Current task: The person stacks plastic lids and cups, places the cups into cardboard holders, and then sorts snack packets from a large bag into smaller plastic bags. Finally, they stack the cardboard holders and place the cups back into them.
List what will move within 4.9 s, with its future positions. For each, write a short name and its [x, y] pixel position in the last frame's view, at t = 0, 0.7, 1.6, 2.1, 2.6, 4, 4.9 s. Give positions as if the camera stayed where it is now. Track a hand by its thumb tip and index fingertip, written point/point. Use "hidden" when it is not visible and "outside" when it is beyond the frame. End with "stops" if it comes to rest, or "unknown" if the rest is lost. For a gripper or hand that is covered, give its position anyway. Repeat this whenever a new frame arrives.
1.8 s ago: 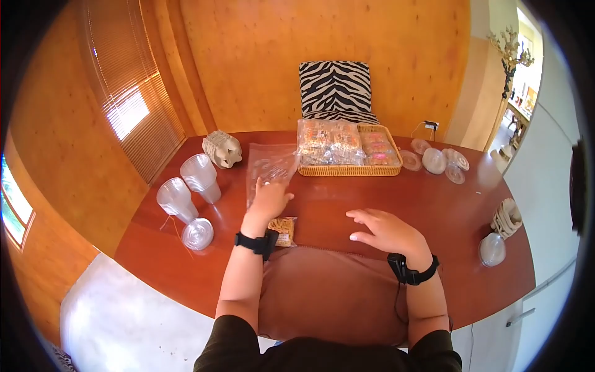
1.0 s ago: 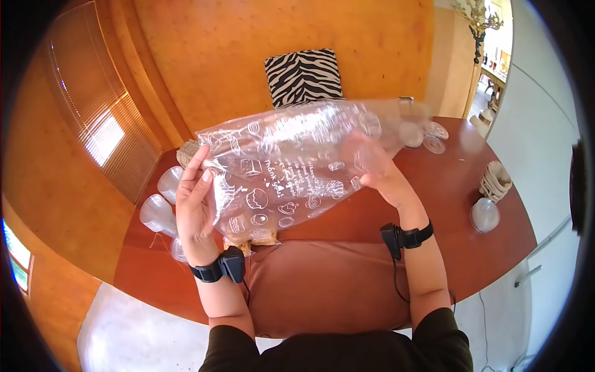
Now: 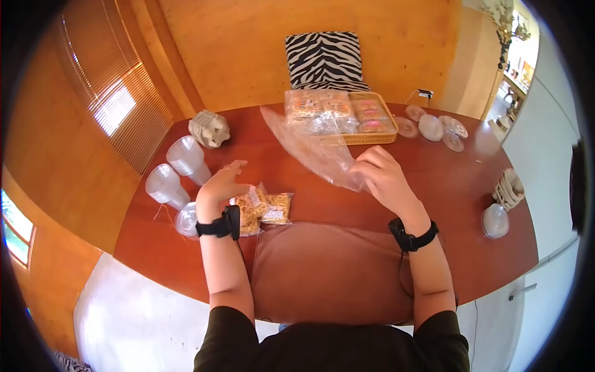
clear printed plastic bag: [318, 153] [329, 176] [325, 173] [326, 169] [345, 168] [343, 203] [357, 233]
yellow snack packet: [254, 199] [291, 190] [371, 215] [370, 214] [360, 199] [308, 209] [308, 209]
yellow snack packet: [276, 207] [276, 207] [276, 207] [276, 207] [276, 207] [272, 211] [362, 196]
left hand: [252, 190]/[244, 161] [288, 195]/[291, 170] [327, 221]/[324, 207] [331, 207]/[326, 203] [356, 203]/[351, 201] [267, 211]/[270, 188] [354, 203]/[352, 184]
right hand: [366, 175]/[354, 172] [334, 209]/[331, 175] [380, 205]/[371, 193] [378, 203]/[371, 195] [360, 190]/[357, 181] [335, 215]/[328, 196] [384, 218]/[377, 185]

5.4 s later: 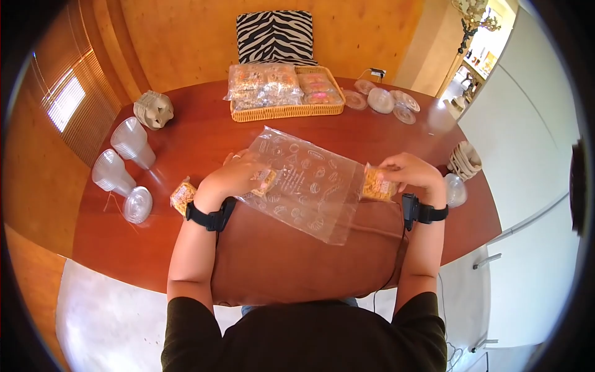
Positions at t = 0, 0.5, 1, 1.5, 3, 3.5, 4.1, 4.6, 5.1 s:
clear printed plastic bag: [299, 184] [298, 181] [295, 178] [283, 168] [276, 183] [274, 185] [300, 186] stops
yellow snack packet: [264, 180] [262, 180] [244, 186] stops
yellow snack packet: [378, 183] [364, 182] [381, 178] hidden [244, 163] stops
yellow snack packet: [184, 196] [184, 196] [184, 196] [184, 196] hidden [181, 205] [192, 187] [350, 168] [349, 162]
left hand: [261, 184]/[267, 165] [256, 184]/[266, 162] [337, 206]/[351, 203] [338, 187]/[347, 182] [224, 172]/[224, 149] [190, 195]/[184, 180] [183, 168]/[181, 167] [320, 143]/[313, 143] [319, 136]/[320, 139]
right hand: [381, 176]/[380, 175] [364, 167]/[363, 175] [382, 164]/[385, 173] [334, 174]/[329, 166] [270, 155]/[265, 150] [322, 185]/[315, 170] [366, 153]/[360, 141] [336, 169]/[336, 142] [344, 164]/[354, 145]

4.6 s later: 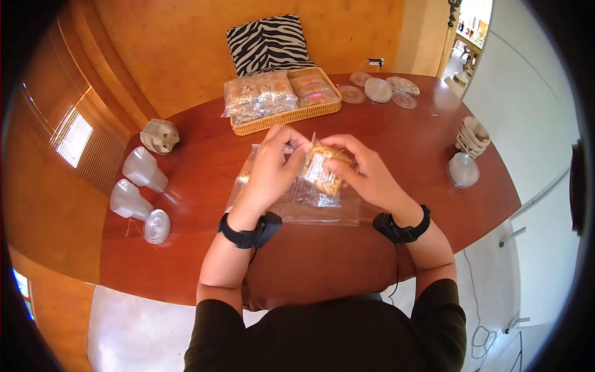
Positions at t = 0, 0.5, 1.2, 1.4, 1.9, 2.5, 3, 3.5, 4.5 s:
clear printed plastic bag: [302, 195] [302, 195] [302, 184] [298, 182] [302, 188] [298, 185] [296, 183] [294, 183] [285, 172]
yellow snack packet: [247, 172] [247, 172] [259, 171] [260, 173] [268, 174] [268, 174] [268, 177] [255, 175] [255, 175]
yellow snack packet: [327, 167] [332, 162] [370, 186] [345, 189] [305, 164] [296, 162] [285, 159] [284, 153] [263, 155]
left hand: [309, 146]/[304, 147] [308, 139]/[311, 141] [251, 171]/[248, 169] [251, 178]/[248, 174] [273, 195]/[264, 157] [270, 193]/[263, 162] [269, 200]/[266, 164] [328, 148]/[329, 143] [353, 145]/[354, 143]
right hand: [328, 168]/[326, 141] [336, 163]/[343, 142] [367, 168]/[366, 165] [343, 174]/[341, 174] [313, 157]/[307, 156] [301, 170]/[310, 154] [292, 166]/[304, 157] [306, 161]/[305, 150] [276, 150]/[270, 142]

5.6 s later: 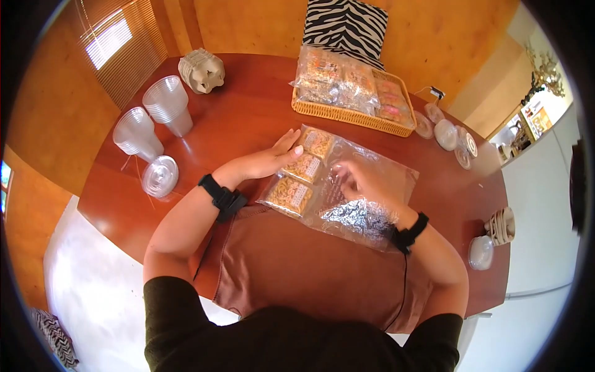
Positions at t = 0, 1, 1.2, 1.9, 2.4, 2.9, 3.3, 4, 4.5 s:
clear printed plastic bag: [339, 186] [350, 196] [353, 195] [356, 164] [368, 177] [361, 178] [360, 182] [368, 175] [358, 235]
yellow snack packet: [290, 194] [292, 196] [293, 198] [315, 163] [326, 212] [323, 204] [325, 208] [329, 209] [336, 216]
yellow snack packet: [302, 166] [307, 167] [309, 168] [328, 182] [353, 215] [351, 212] [354, 215] [357, 217] [360, 219]
yellow snack packet: [316, 143] [327, 150] [329, 151] [352, 208] [389, 226] [383, 222] [386, 224] [390, 225] [393, 231]
left hand: [304, 150]/[297, 131] [339, 143]/[345, 127] [346, 156]/[344, 144] [331, 128]/[331, 135] [327, 172]/[331, 170] [330, 140]/[327, 139] [329, 144]/[331, 126] [326, 139]/[322, 101] [298, 239]/[309, 227]
right hand: [346, 194]/[333, 169] [388, 264]/[376, 237] [384, 257]/[385, 254] [383, 188]/[377, 184] [401, 194]/[391, 185] [399, 170]/[395, 166] [404, 170]/[408, 148] [417, 175]/[425, 145] [399, 250]/[395, 238]

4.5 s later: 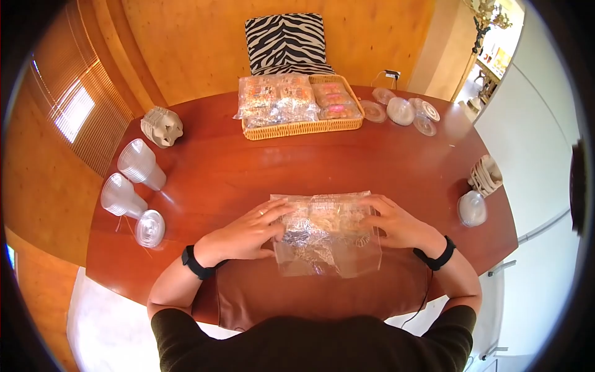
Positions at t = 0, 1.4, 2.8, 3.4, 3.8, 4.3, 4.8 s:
clear printed plastic bag: [325, 232] [329, 176] [331, 97] [327, 93] [325, 91] [329, 95] [329, 95]
yellow snack packet: [325, 218] [329, 177] hidden hidden hidden hidden hidden
left hand: [273, 251]/[277, 237] [307, 190]/[314, 157] [251, 107]/[255, 92] [264, 133]/[265, 109] [267, 150]/[268, 127] [281, 175]/[282, 146] [287, 204]/[288, 167]
right hand: [373, 235]/[363, 225] [359, 182]/[348, 163] [340, 102]/[338, 99] [323, 111]/[329, 99] [319, 114]/[326, 98] [373, 171]/[373, 153] [482, 157]/[477, 154]

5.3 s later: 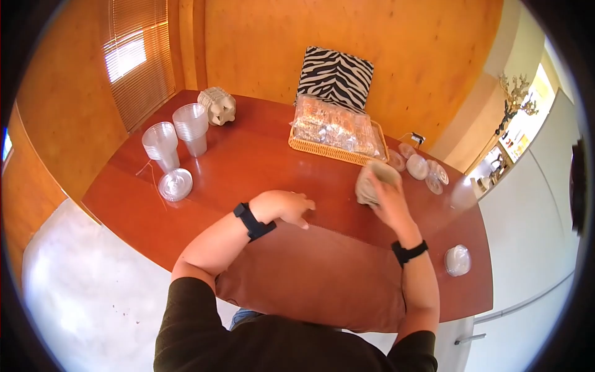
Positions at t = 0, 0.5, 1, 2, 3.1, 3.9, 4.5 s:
stack of cardboard cup holders: [377, 184] [348, 179] [347, 180] [327, 183] [326, 184] [323, 186] [319, 193]
cardboard cup holder: hidden hidden hidden [330, 171] [367, 182] [375, 183] [375, 183]
cardboard cup holder: hidden hidden hidden hidden [327, 175] [286, 120] [269, 153]
left hand: [305, 226]/[311, 210] [302, 159]/[304, 133] [296, 171]/[298, 139] [314, 199]/[329, 162] [320, 198]/[326, 191] [282, 140]/[294, 132] [283, 167]/[286, 152]
right hand: [375, 204]/[372, 172] [346, 200]/[337, 170] [347, 200]/[337, 171] [336, 194]/[333, 183] [370, 192]/[369, 184] [335, 198]/[330, 190] [339, 196]/[335, 190]

